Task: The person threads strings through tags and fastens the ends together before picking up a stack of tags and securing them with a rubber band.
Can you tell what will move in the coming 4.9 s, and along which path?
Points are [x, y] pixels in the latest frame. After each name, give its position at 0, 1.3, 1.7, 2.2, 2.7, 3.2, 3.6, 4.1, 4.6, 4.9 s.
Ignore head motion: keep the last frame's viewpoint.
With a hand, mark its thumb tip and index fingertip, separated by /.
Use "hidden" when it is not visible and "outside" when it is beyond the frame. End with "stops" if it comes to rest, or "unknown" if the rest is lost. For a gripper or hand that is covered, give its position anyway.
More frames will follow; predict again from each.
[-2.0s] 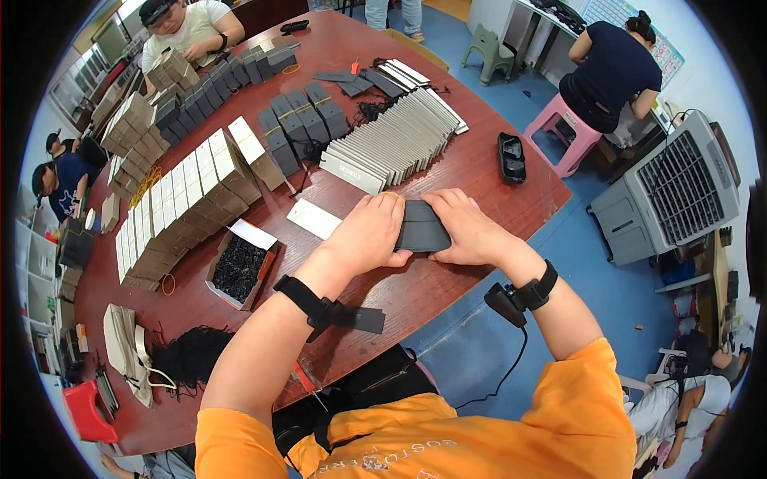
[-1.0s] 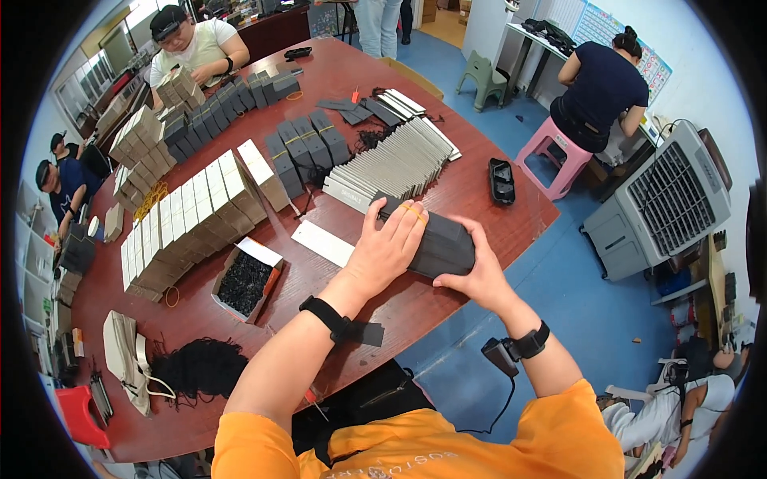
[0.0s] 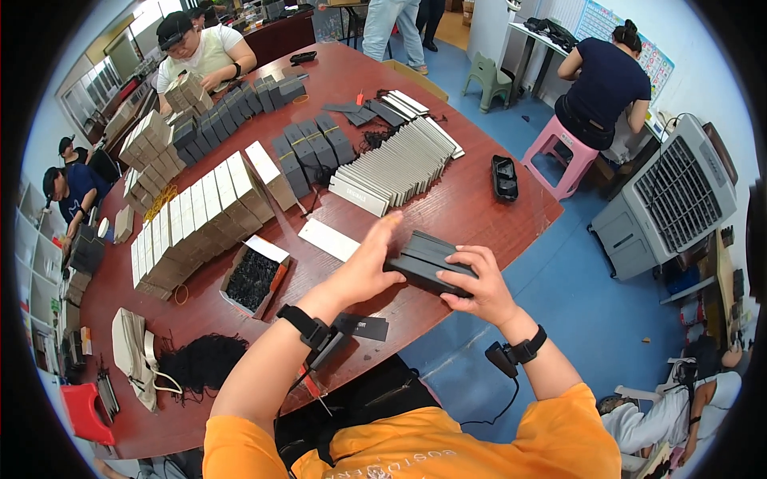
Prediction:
stack of dark gray tags: [431, 263] [443, 239] [435, 239] [444, 240] [436, 236] [455, 230] [460, 228] [462, 225] [450, 245] [448, 236]
yellow rubber band: [389, 223] hidden [298, 199] [393, 266] hidden hidden hidden [447, 202] [449, 233] [446, 222]
left hand: [405, 275]/[401, 213] [426, 269]/[426, 190] [319, 251]/[314, 192] [407, 299]/[400, 259] [432, 268]/[432, 260] [449, 255]/[432, 224] [437, 250]/[442, 217] [436, 221]/[447, 208] [439, 273]/[455, 228] [435, 257]/[450, 219]
right hand: [450, 295]/[446, 275] [455, 229]/[471, 204] [452, 222]/[460, 196] [453, 273]/[465, 188] [441, 273]/[463, 220] [419, 252]/[422, 235] [443, 254]/[445, 242] [492, 214]/[466, 210] [459, 229]/[454, 219] [459, 214]/[452, 205]

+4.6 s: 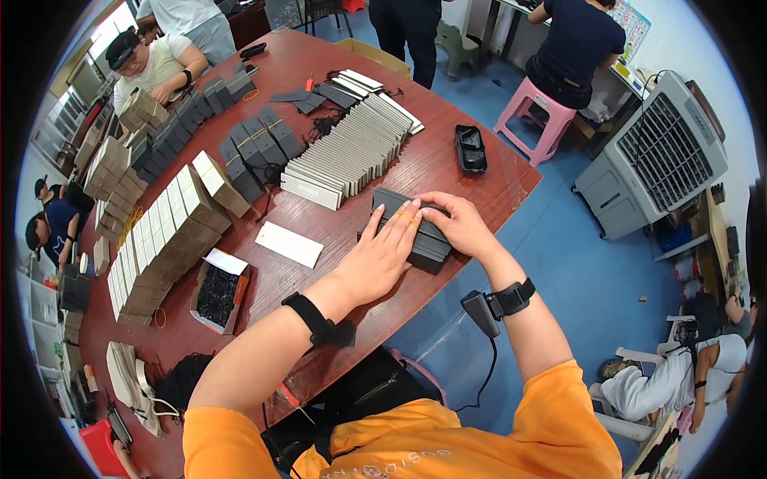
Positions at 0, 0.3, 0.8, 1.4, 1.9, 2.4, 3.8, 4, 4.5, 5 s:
stack of dark gray tags: [413, 231] [410, 223] [405, 225] [394, 225] [377, 239] stops
yellow rubber band: [412, 218] [409, 206] hidden hidden [233, 403] [246, 408] [211, 415] [208, 404] [145, 328] [134, 347]
white paper tag: [289, 244] [289, 244] [289, 244] [289, 244] [280, 243] [296, 237] [289, 264] [283, 270] stops
left hand: [406, 262]/[417, 212] [401, 245]/[411, 202] [402, 256]/[389, 183] [202, 410]/[167, 361] [232, 404]/[243, 402] [244, 409]/[256, 406] [205, 417]/[201, 405] [208, 405]/[205, 409] [139, 331]/[131, 323] [158, 372]/[156, 362]
right hand: [423, 211]/[418, 200] [422, 195]/[413, 185] [409, 189]/[420, 154] [404, 184]/[426, 151] [310, 243]/[316, 226] [314, 246]/[326, 228] [307, 263]/[306, 249] [278, 341]/[275, 332] [298, 397]/[295, 391] [223, 387]/[219, 387]

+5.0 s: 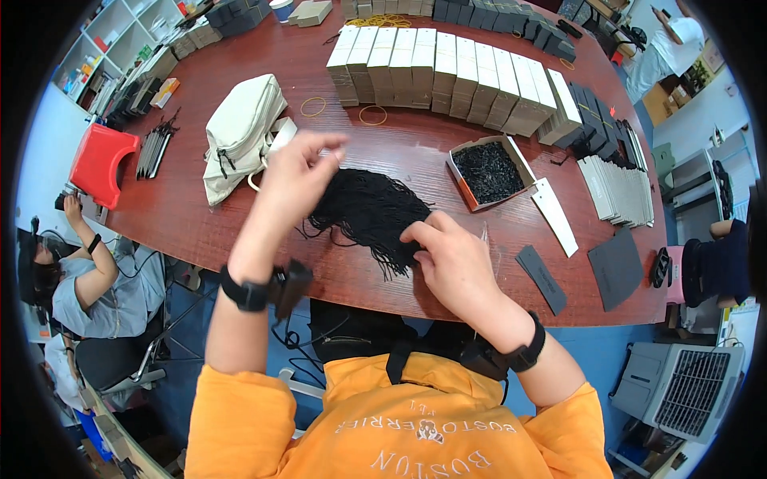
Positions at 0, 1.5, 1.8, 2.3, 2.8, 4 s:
single black string: hidden hidden [422, 247] [563, 333] [473, 298] [456, 260]
right hand: [424, 245]/[417, 241] [444, 235]/[434, 223] [425, 247]/[423, 240] [666, 320]/[658, 317] [515, 335]/[515, 334] [475, 268]/[480, 259]

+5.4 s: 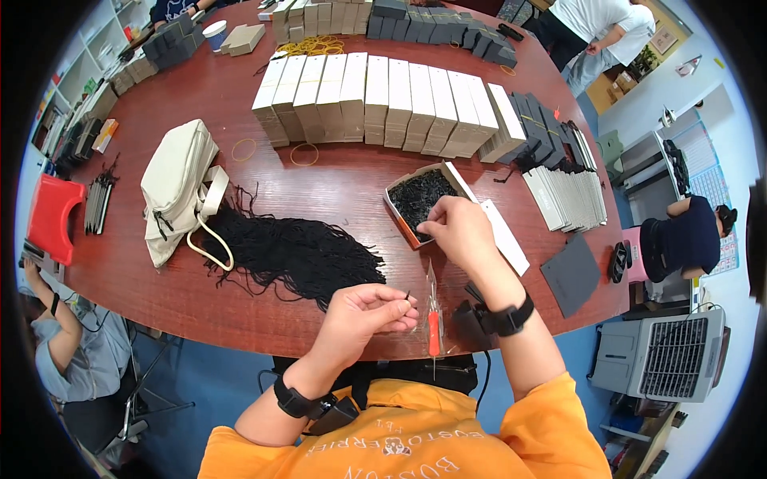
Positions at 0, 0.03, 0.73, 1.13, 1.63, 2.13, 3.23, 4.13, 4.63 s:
single black string: [407, 296] [409, 296] [409, 291] [402, 289] [415, 311] [406, 314] [404, 313] [398, 316] [393, 318]
small black fastener: hidden hidden [434, 210] [427, 297] [420, 313] [430, 330] [418, 339] [413, 347] [407, 346]
left hand: [403, 304]/[408, 299] [404, 304]/[408, 300] [404, 300]/[409, 295] [402, 297]/[407, 290] [410, 316]/[414, 309] [415, 333]/[417, 327] [411, 341]/[411, 341] [406, 347]/[405, 344] [403, 350]/[397, 342]
right hand: [428, 219]/[435, 218] [428, 220]/[435, 218] [440, 212]/[437, 202] [435, 297]/[433, 288] [431, 316]/[420, 308] [440, 329]/[435, 319] [427, 338]/[429, 331] [422, 348]/[420, 338] [421, 349]/[425, 344]

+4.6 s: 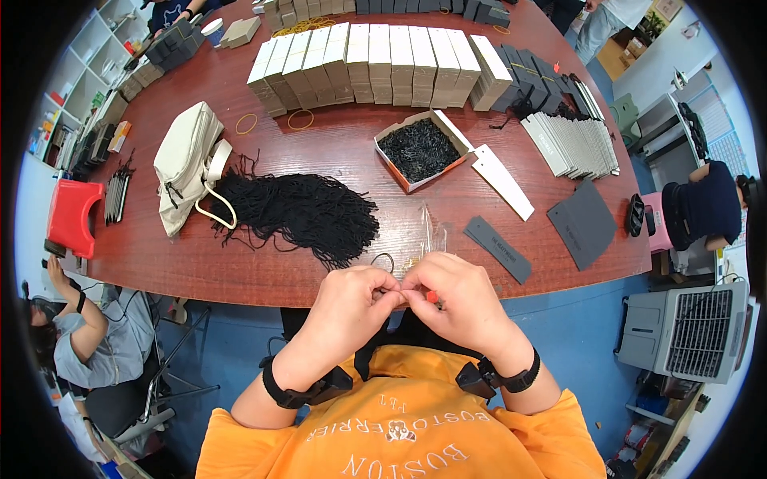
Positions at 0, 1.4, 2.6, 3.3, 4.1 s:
single black string: [383, 259] [396, 262] [401, 284] [380, 289] [357, 295]
small black fastener: [399, 289] [397, 260] hidden hidden hidden
left hand: [396, 294]/[390, 287] [391, 267]/[397, 261] [408, 286]/[409, 287] [398, 294]/[399, 280] [395, 296]/[401, 293]
right hand: [412, 290]/[416, 284] [382, 297]/[382, 268] [421, 290]/[428, 279] [393, 297]/[390, 290] [414, 300]/[414, 298]

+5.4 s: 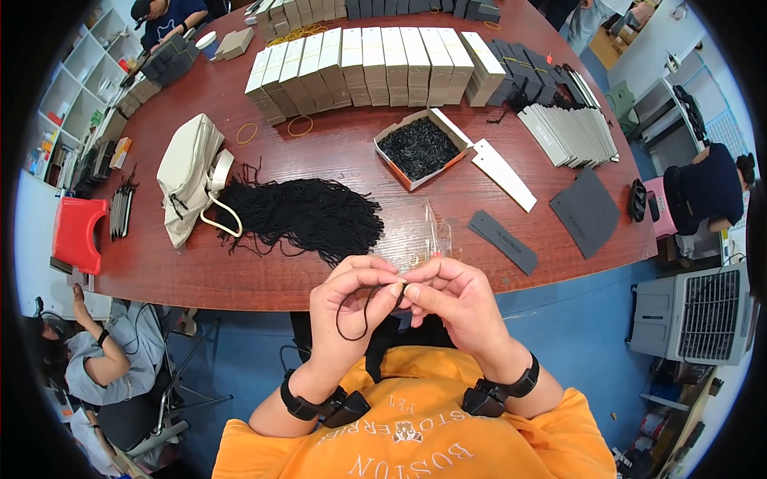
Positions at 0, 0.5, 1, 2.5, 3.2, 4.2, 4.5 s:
white paper tag: [505, 175] [505, 175] [505, 175] [501, 176] [508, 235] [530, 211] [529, 212]
single black string: [363, 309] [364, 309] [341, 292] hidden hidden hidden hidden
left hand: [395, 290]/[397, 279] [397, 295]/[398, 286] [364, 272]/[360, 274] [427, 359]/[429, 359] [419, 350]/[419, 351] [416, 346]/[415, 345] [421, 342]/[419, 342]
right hand: [413, 286]/[406, 283] [412, 286]/[410, 287] [422, 277]/[420, 279] [511, 190]/[526, 180] [510, 263]/[524, 243] [520, 236]/[536, 218] [521, 229]/[532, 217]

